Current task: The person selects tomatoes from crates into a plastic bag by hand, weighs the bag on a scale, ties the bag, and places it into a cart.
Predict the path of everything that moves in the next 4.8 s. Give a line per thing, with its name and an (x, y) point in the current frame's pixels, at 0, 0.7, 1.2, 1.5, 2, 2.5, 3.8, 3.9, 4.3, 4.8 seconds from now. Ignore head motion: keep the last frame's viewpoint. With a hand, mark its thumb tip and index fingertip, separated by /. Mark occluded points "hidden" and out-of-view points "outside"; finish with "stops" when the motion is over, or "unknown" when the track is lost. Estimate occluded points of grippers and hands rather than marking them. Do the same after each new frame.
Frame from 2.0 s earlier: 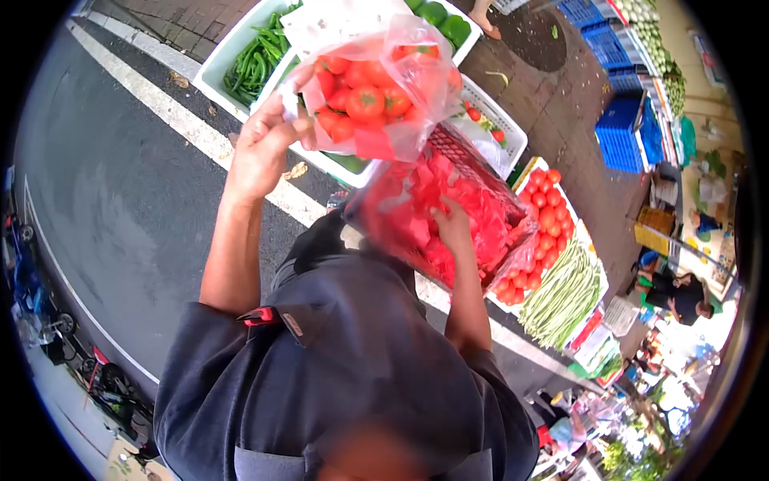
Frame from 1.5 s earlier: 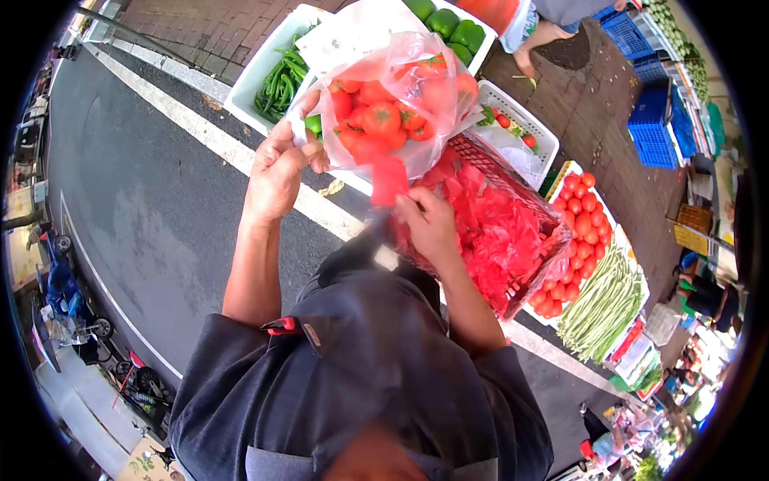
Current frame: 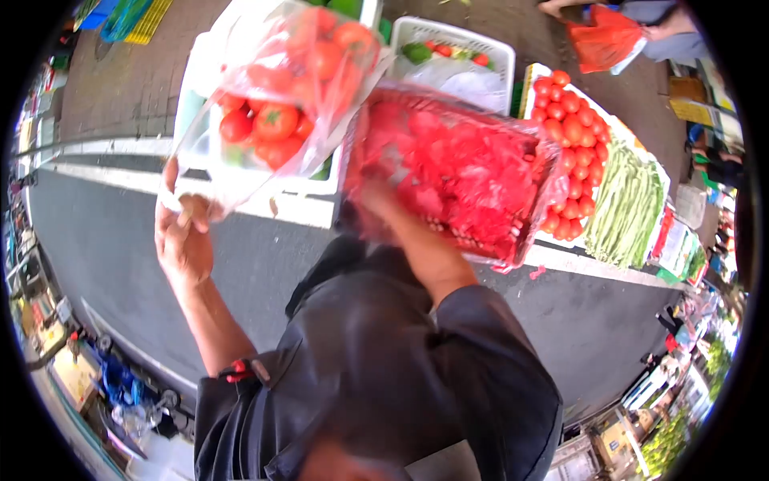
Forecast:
clear plastic bag of tomatoes: (288, 96) (294, 98) (285, 105) (285, 104) (285, 103) (255, 108) (234, 127) (240, 128) (239, 129) (206, 145)
red tomato with green stem: hidden hidden hidden hidden hidden hidden (462, 174) (466, 176) (463, 179) (396, 161)
pile of red plastic wrappers: (457, 174) (473, 174) (464, 174) (459, 175) (465, 177) (449, 176) (401, 204) stops
right hand: (357, 195)/(362, 196) (406, 179)/(412, 180) (409, 176)/(415, 172) (396, 206)/(402, 204) (397, 174)/(397, 167) (387, 194)/(396, 170) (465, 168)/(473, 147) (469, 169)/(473, 152) (475, 170)/(471, 153) (440, 138)/(377, 139)

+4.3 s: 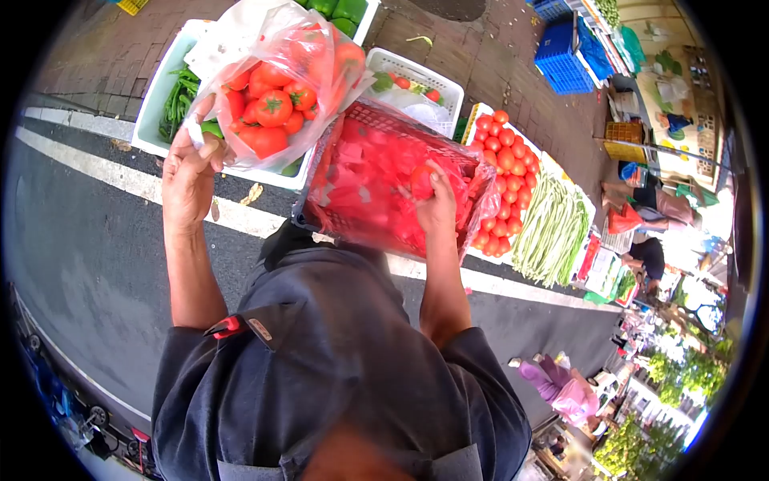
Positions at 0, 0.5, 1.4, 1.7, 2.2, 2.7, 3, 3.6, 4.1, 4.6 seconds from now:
clear plastic bag of tomatoes: (286, 94) (254, 97) (220, 90) (222, 89) (250, 71) (261, 73) (285, 80) (321, 74) (311, 75) (304, 76)
red tomato with green stem: (423, 182) (386, 152) (252, 114) (249, 110) hidden hidden hidden hidden hidden hidden
pile of red plastic wrappers: (387, 186) (387, 186) (387, 186) (387, 186) (387, 186) (387, 186) (409, 180) (417, 190) (417, 176) (416, 174)
left hand: (211, 142)/(216, 101) (206, 145)/(210, 105) (179, 137)/(179, 130) (175, 145)/(176, 141) (210, 111)/(209, 105) (212, 98)/(217, 77) (235, 69)/(233, 54) (259, 69)/(258, 59) (242, 86)/(244, 72) (239, 95)/(242, 81)
right hand: (434, 174)/(430, 162) (421, 140)/(377, 133) (241, 128)/(253, 94) (244, 125)/(251, 96) (261, 122)/(261, 102) (346, 142)/(348, 129) (394, 193)/(404, 186) (341, 194)/(342, 179) (338, 158)/(337, 157) (358, 152)/(362, 146)

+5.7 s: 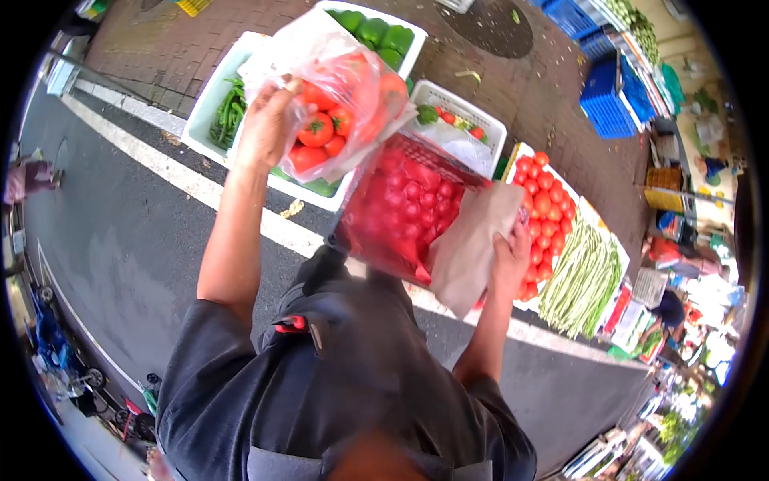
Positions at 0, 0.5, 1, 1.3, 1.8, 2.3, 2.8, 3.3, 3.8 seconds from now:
clear plastic bag of tomatoes: (342, 111) (333, 102) (337, 103) (331, 109) (215, 265) (244, 270) (283, 272) (290, 273) (291, 267)
stained sheet of packing paper: (473, 244) (464, 239) (460, 241) (458, 244) (520, 199) (304, 67) (313, 119) stops
pile of red plastic wrappers: (421, 247) (421, 247) (421, 247) (421, 247) (421, 247) (421, 247) (446, 210) (440, 203) (436, 212)
left hand: (296, 82)/(298, 80) (304, 61)/(313, 56) (282, 55)/(294, 53) (249, 55)/(276, 46) (134, 282)/(154, 250) (199, 297)/(210, 293) (244, 302)/(250, 306) (254, 307)/(261, 313) (255, 298)/(260, 304)
right hand: (498, 239)/(514, 219) (517, 259)/(531, 240) (504, 257)/(511, 241) (501, 262)/(504, 249) (595, 190)/(598, 166) (284, 119)/(275, 111) (375, 192)/(381, 184) (368, 200)/(376, 176) (414, 198)/(420, 194)

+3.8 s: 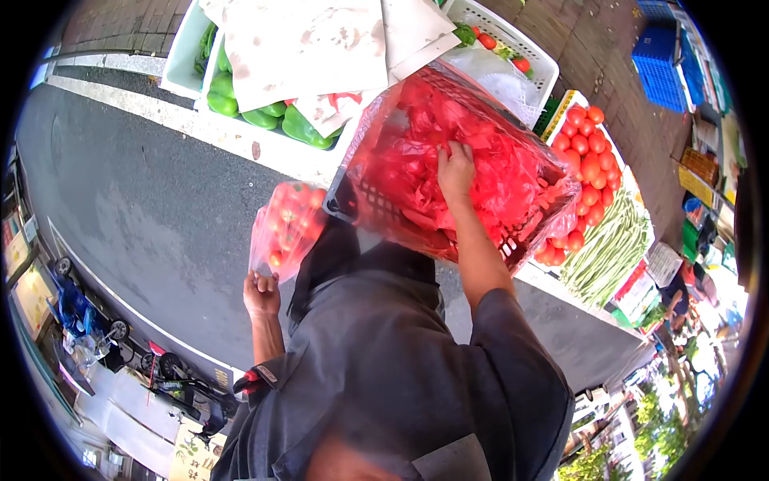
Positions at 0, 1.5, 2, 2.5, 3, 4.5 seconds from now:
clear plastic bag of tomatoes: (288, 228) (287, 214) (279, 263) (301, 316) (349, 320) (507, 380)
round red tomato: hidden (468, 175) (385, 290) (314, 314) hidden hidden
left hand: (249, 270)/(255, 277) (247, 243)/(251, 248) (241, 288)/(253, 264) (274, 340)/(283, 315) (333, 354)/(344, 342) (583, 363)/(585, 354)
right hand: (442, 147)/(450, 143) (489, 185)/(467, 162) (395, 304)/(378, 260) (311, 312)/(298, 294) (353, 344)/(346, 333) (502, 392)/(503, 390)

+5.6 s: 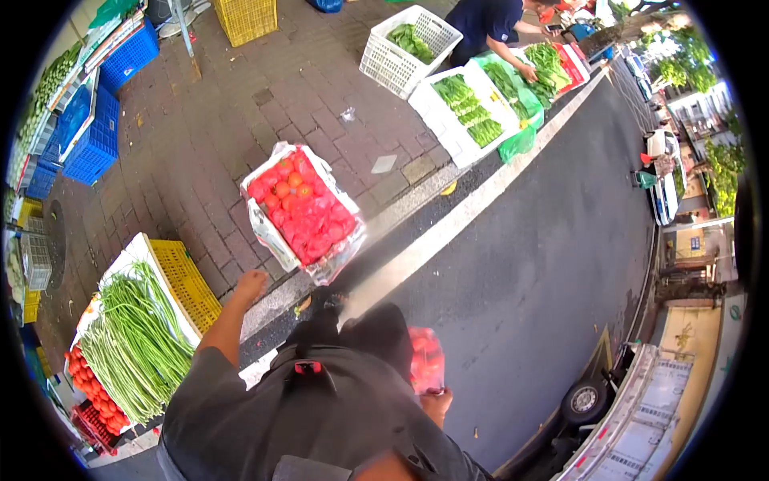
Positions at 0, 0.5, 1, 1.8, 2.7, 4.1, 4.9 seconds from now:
clear plastic bag of tomatoes: (423, 361) (463, 215) (442, 98) outside outside stops
left hand: (265, 274)/(265, 279) (292, 153)/(291, 159) (320, 135)/(321, 144) (243, 52)/(244, 57) (237, 21)/(242, 24) (224, 27)/(228, 33) (230, 33)/(235, 37)
right hand: (434, 386)/(434, 389) (499, 210)/(498, 213) (468, 59)/(470, 61) outside outside outside outside

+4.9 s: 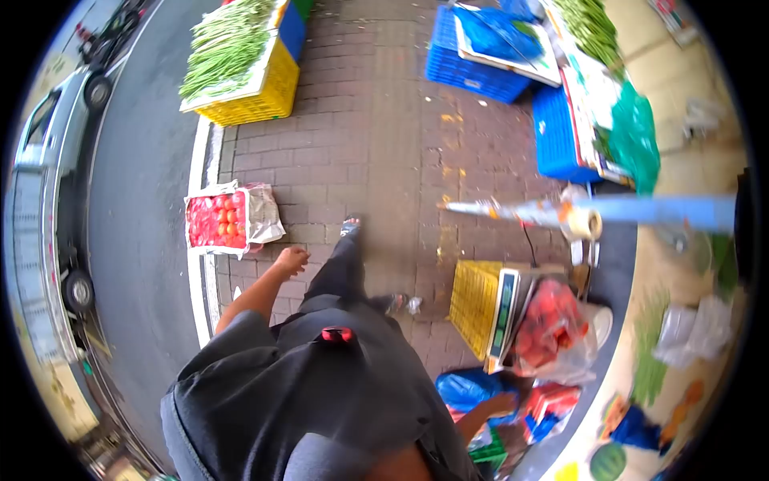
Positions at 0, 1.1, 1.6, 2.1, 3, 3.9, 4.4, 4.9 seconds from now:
left hand: (308, 253)/(308, 257) (281, 95)/(281, 106) (313, 24)/(315, 31) outside outside outside outside outside
right hand: (511, 392)/(513, 396) (454, 53)/(454, 58) (450, 21)/(453, 24) outside outside outside outside outside

